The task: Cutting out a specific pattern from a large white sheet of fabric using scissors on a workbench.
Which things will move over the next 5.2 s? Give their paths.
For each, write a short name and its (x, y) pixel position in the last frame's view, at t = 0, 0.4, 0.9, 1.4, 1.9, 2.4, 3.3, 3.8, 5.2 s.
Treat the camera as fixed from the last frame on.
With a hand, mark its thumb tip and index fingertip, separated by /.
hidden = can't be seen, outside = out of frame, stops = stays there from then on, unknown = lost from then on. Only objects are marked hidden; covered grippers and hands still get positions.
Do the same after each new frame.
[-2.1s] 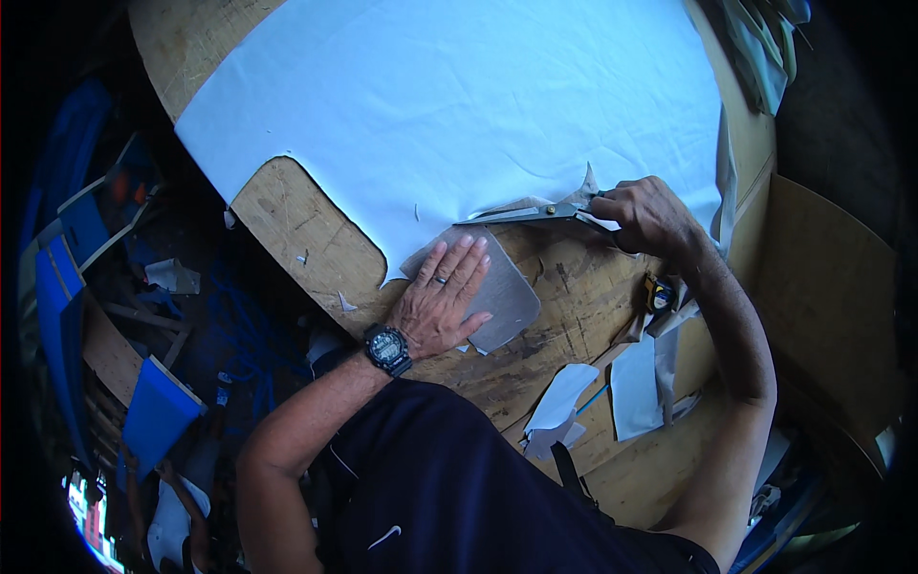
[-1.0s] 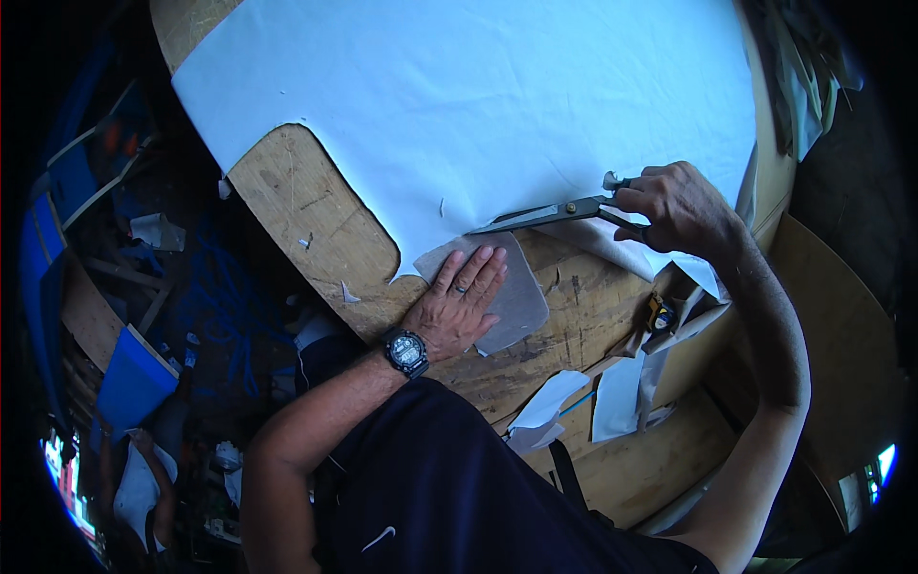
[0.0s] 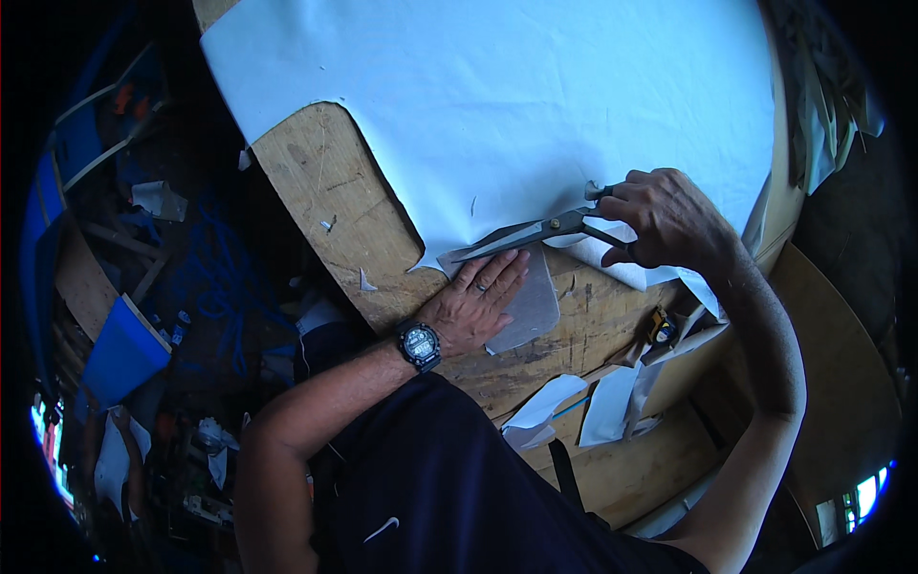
large metal scissors: (554, 225) (537, 230) (516, 237) (510, 336) (471, 325) (474, 315) (467, 328) (518, 313) (527, 362)
grey rounded fabric pattern piece: (519, 298) (519, 298) (519, 298) (519, 298) (519, 298) (519, 298) (519, 298) (514, 314) (534, 466)
small white fabric scrap: hidden hidden hidden (424, 252) (424, 241) (429, 240) (403, 253) hidden hidden
right hand: (607, 249)/(613, 214) (590, 254)/(597, 216) (573, 270)/(576, 221) (510, 411)/(548, 381) (470, 379)/(481, 378) (468, 360)/(483, 359) (465, 387)/(492, 367) (481, 356)/(511, 357) (518, 429)/(520, 422)

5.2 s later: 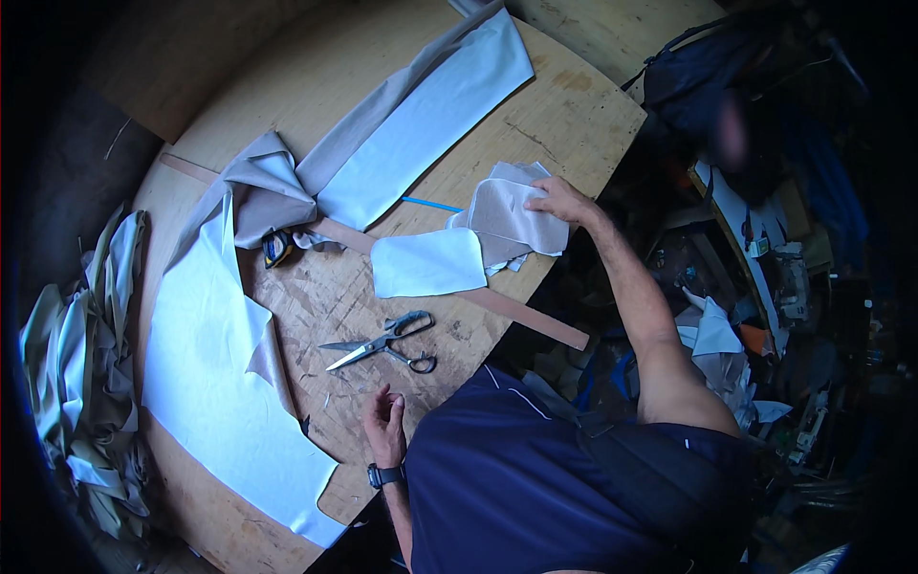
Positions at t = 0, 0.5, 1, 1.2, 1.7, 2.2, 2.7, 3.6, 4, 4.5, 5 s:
grey rounded fabric pattern piece: (516, 214) (546, 138) (549, 114) (549, 114) (549, 114) hidden hidden hidden hidden hidden hidden
grey cut fabric piece: (495, 248) (495, 248) (507, 224) (526, 167) (557, 139) (587, 138) stops
grey cut fabric piece: (502, 185) (502, 185) (502, 185) (502, 185) (502, 185) (498, 222) (538, 136) (543, 137) (543, 137) (543, 137) hidden
grey cut fabric piece: hidden hidden hidden hidden (550, 163) (550, 163) (550, 163) (516, 189) (515, 196) (512, 210) (535, 137)
left hand: (398, 399)/(388, 384) (383, 387)/(374, 377) (369, 393)/(367, 391) (368, 393)/(367, 391) (366, 394)/(365, 392) stops
right hand: (526, 205)/(526, 196) (559, 149)/(565, 143) (519, 214)/(518, 202) (541, 161)/(543, 161) (578, 148)/(585, 145) (494, 185)/(496, 175) (568, 127)/(574, 122) (523, 188)/(526, 182) (520, 186)/(518, 171) (521, 188)/(521, 183) (566, 135)/(573, 125)

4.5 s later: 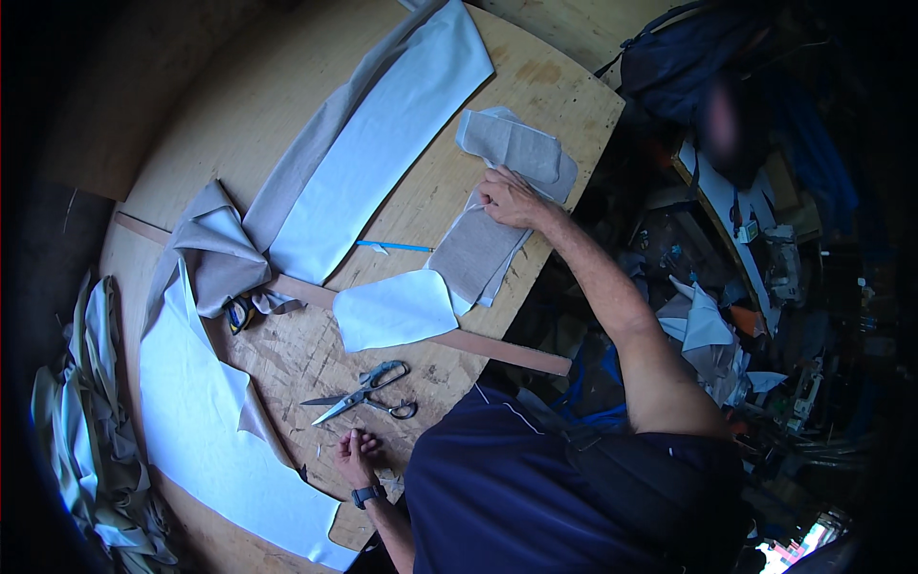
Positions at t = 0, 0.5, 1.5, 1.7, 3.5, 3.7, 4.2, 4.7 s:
grey cut fabric piece: (476, 251) (500, 150) (515, 152) stops
white and grey rounded fabric template: (394, 310) (394, 310) (391, 309) (392, 309) (309, 495) (314, 498) (319, 489) (319, 491)
left hand: (350, 431)/(353, 432) (348, 433)/(351, 433) (367, 431)/(366, 424) (383, 432)/(380, 425) (301, 507)/(290, 502) (309, 514)/(302, 510) stops
right hand: (489, 204)/(488, 197) (536, 136)/(544, 124) (407, 277)/(399, 263) (409, 270)/(410, 260) (322, 474)/(329, 465) (336, 474)/(349, 469) (316, 454)/(311, 443) (411, 465)/(413, 457)

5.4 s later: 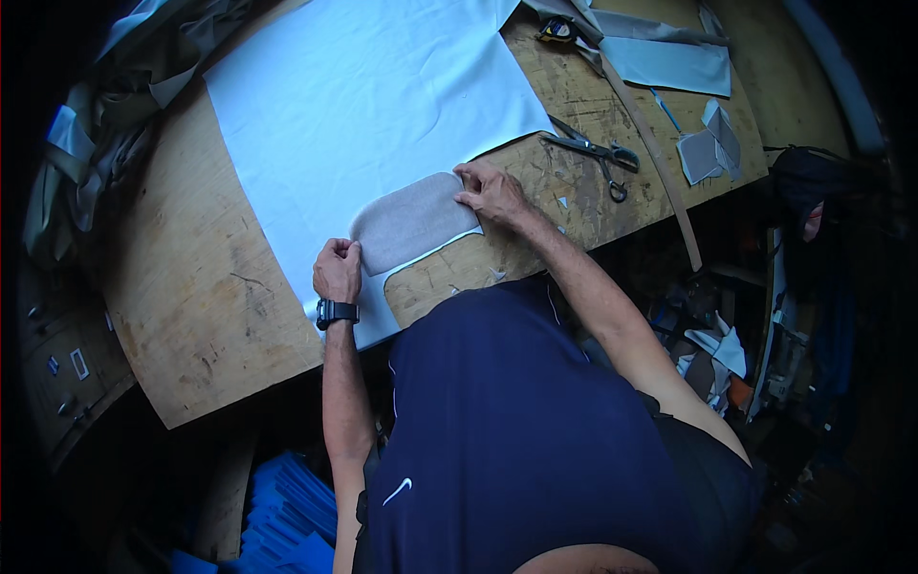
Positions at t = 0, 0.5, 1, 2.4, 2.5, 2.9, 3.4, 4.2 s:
left hand: (355, 243)/(347, 248) (355, 246)/(349, 249) (355, 245)/(347, 246) (409, 251)/(407, 224) (409, 250)/(407, 223) (352, 240)/(356, 223) (389, 241)/(391, 228) (432, 226)/(390, 212)
right hand: (456, 199)/(459, 169) (457, 202)/(462, 168) (458, 203)/(461, 168) (473, 218)/(469, 210) (468, 221)/(464, 212) (460, 227)/(453, 219) (552, 180)/(548, 169) (629, 183)/(626, 169)

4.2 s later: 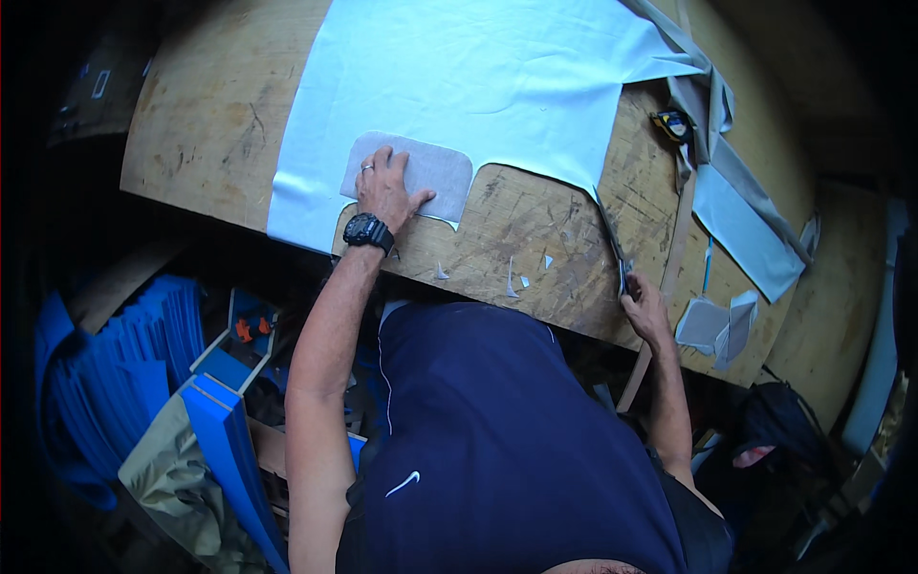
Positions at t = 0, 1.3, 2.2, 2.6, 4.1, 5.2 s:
large metal scissors: (617, 251) (533, 249) (513, 243) (494, 236) (475, 230) (449, 223)
right hand: (621, 296)/(628, 283) (560, 285)/(575, 279) (535, 277)/(554, 269) (521, 270)/(540, 267) (507, 261)/(532, 257) (478, 254)/(507, 248)

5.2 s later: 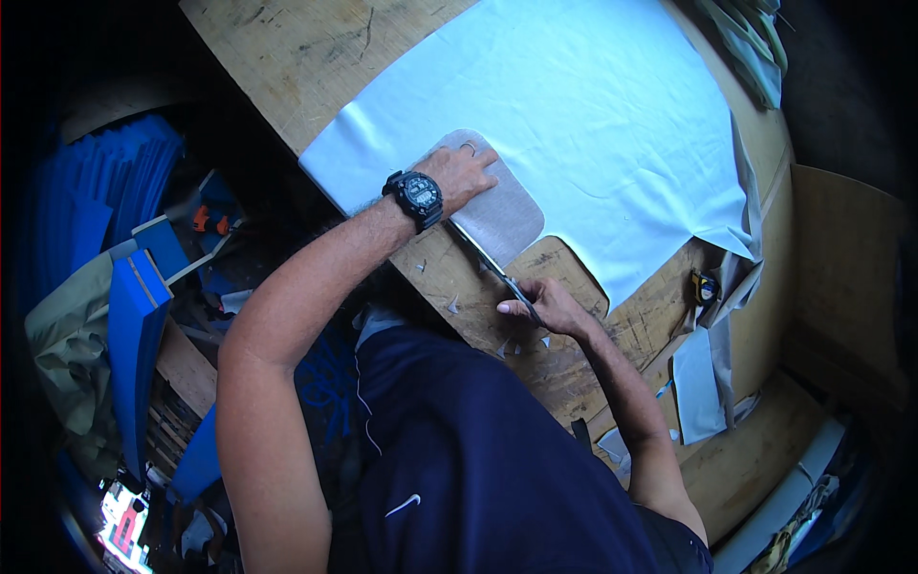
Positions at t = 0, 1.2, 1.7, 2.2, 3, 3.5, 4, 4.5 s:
large metal scissors: (498, 271) (497, 270) (489, 264) (472, 253) (532, 320) (504, 323) (470, 317) (475, 321)
left hand: (467, 181)/(480, 180) (499, 207)/(501, 192) (498, 208)/(500, 189) (491, 202)/(495, 189) (495, 216)/(515, 200) (500, 233)/(520, 216) (477, 211)/(490, 209) (485, 217)/(505, 215)
right hand: (499, 307)/(521, 311) (485, 293)/(504, 297) (471, 279)/(495, 288) (462, 279)/(484, 289) (520, 361)/(518, 373) (479, 349)/(475, 367) (444, 342)/(442, 361) (444, 341)/(438, 360)

